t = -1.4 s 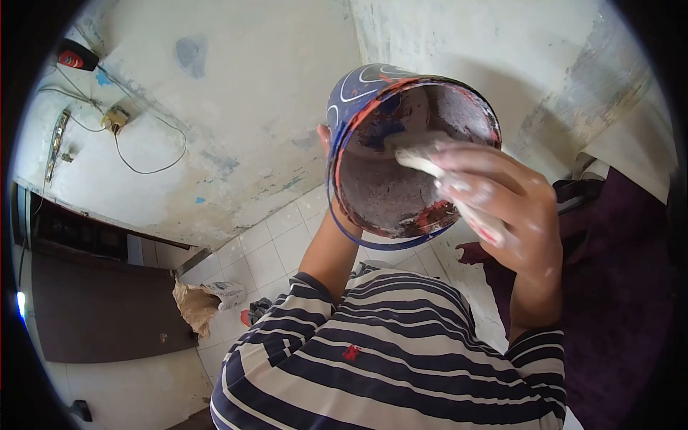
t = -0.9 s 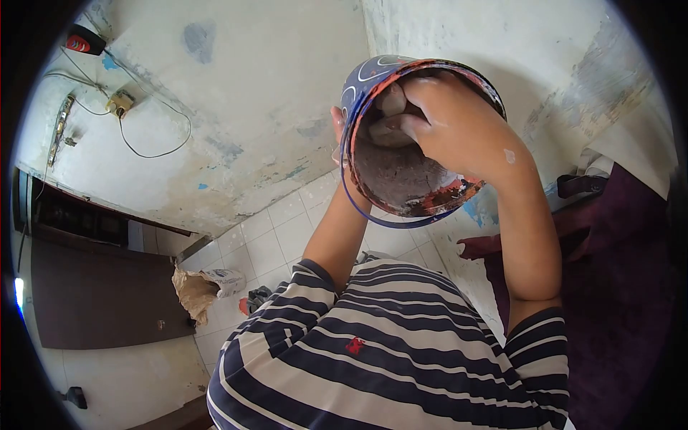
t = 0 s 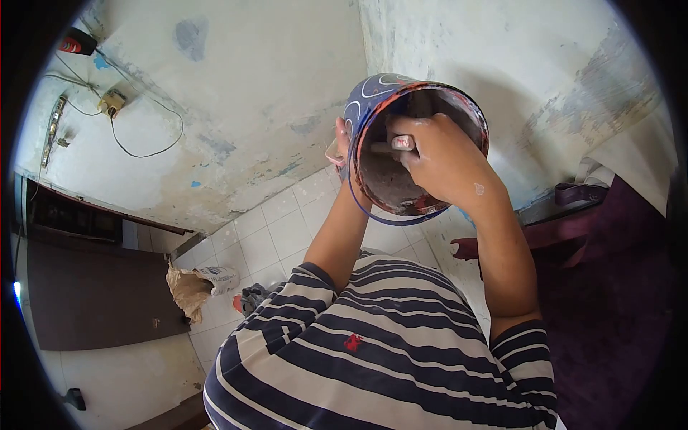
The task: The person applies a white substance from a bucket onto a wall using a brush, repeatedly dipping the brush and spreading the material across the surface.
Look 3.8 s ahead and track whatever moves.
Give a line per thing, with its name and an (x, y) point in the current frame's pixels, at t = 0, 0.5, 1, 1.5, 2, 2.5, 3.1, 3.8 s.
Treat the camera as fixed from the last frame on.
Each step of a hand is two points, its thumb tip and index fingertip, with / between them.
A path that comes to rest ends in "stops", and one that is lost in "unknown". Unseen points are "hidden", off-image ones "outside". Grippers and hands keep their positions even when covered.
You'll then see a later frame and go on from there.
blue paint bucket: (414, 145) (403, 141) (396, 147) (394, 153) (398, 153) (401, 155) (402, 158) (404, 160)
white-handled paintbrush: (396, 145) (472, 140) (609, 118) (547, 114) (518, 147) (543, 135) (567, 105) (544, 132)
left hand: (344, 118)/(379, 103) (336, 126)/(375, 105) (340, 132)/(370, 113) (343, 136)/(371, 120) (345, 136)/(373, 118) (341, 133)/(373, 116) (348, 136)/(380, 124) (350, 136)/(377, 122)
right hand: (403, 148)/(396, 140) (492, 172)/(495, 158) (605, 142)/(606, 123) (543, 139)/(538, 127) (505, 160)/(506, 151) (522, 158)/(523, 151) (547, 133)/(548, 124) (527, 153)/(526, 144)

